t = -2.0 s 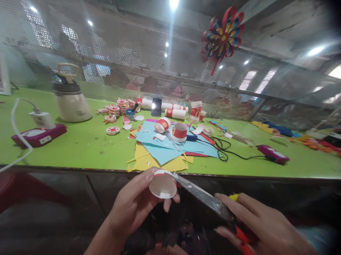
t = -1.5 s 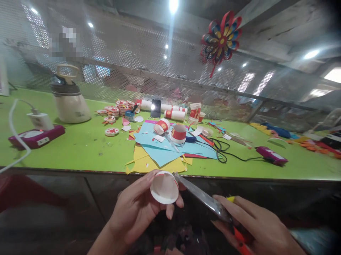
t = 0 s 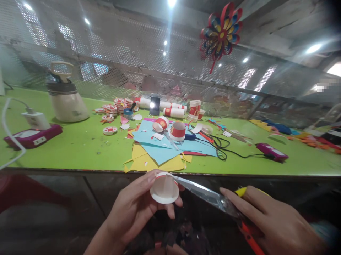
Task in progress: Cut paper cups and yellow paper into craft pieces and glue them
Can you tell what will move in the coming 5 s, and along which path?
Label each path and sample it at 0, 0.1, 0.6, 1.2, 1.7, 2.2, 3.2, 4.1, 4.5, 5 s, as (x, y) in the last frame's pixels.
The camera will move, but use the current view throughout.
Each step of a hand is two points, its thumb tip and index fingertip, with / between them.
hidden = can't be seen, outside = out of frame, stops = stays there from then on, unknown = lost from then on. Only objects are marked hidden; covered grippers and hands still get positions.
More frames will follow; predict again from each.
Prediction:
white and red paper cup base: (164, 188) (165, 189) (166, 190) (169, 191) (170, 191) (170, 192) (170, 193) (172, 196) stops
left hand: (157, 177)/(174, 184) (158, 177)/(174, 184) (159, 174)/(178, 184) (163, 176)/(177, 185) (165, 177)/(181, 187) (165, 176)/(183, 188) (165, 176)/(183, 189) (168, 178)/(186, 195) (168, 176)/(184, 194) (168, 177)/(183, 192)
right hand: (245, 216)/(221, 192) (244, 217)/(221, 192) (240, 212)/(222, 192) (252, 213)/(225, 196) (251, 208)/(225, 190) (249, 212)/(225, 191) (248, 211)/(225, 192) (252, 211)/(224, 192) stops

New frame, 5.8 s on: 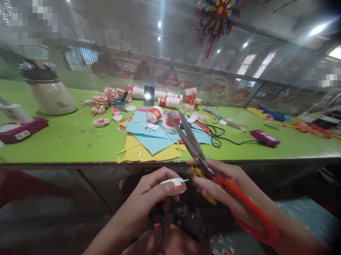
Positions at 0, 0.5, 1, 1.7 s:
white and red paper cup base: (174, 186) (170, 188) (165, 181) (171, 180)
large scissors with red and yellow handles: (205, 169) (191, 173) (211, 158) (203, 166)
left hand: (177, 182)/(182, 188) (176, 187)/(181, 182) (169, 188)/(172, 165) (174, 193)/(178, 168)
right hand: (196, 180)/(188, 171) (182, 185)/(175, 176) (203, 168)/(198, 157) (187, 176)/(184, 157)

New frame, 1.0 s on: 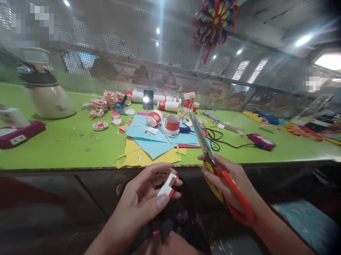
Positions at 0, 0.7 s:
large scissors with red and yellow handles: (212, 162) (204, 170)
left hand: (172, 194)/(174, 171) (176, 199)/(180, 173)
right hand: (204, 172)/(198, 161) (189, 181)/(186, 162)

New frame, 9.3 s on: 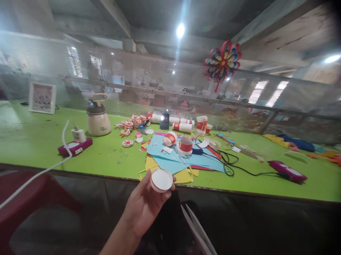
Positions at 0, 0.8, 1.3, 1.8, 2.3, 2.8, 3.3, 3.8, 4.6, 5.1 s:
white and red paper cup base: (161, 181) (165, 166) (163, 132) (170, 141) (168, 144) (169, 145) (170, 142) (176, 126) (173, 136) (174, 133)
large scissors with red and yellow handles: hidden hidden (205, 167) (200, 164) (199, 162) stops
left hand: (155, 171)/(165, 172) (160, 161)/(167, 159) (161, 129)/(165, 125) (174, 148)/(175, 137) (172, 148)/(171, 139) (173, 150)/(171, 140) (174, 144)/(172, 137) (179, 127)/(180, 122) (176, 140)/(175, 131) (174, 132)/(177, 129)

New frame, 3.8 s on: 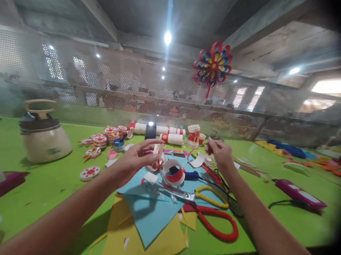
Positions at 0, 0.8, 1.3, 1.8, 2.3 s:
white and red paper cup base: (158, 153) (156, 164) (155, 163) (153, 160) (149, 159)
left hand: (162, 156)/(165, 144) (159, 172)/(158, 154) (154, 165)/(161, 155) (149, 155)/(154, 148) (146, 149)/(150, 151)
right hand: (208, 139)/(205, 144) (194, 152)/(191, 153) (187, 156)/(185, 159) (206, 202)/(198, 203) (208, 212)/(192, 200)

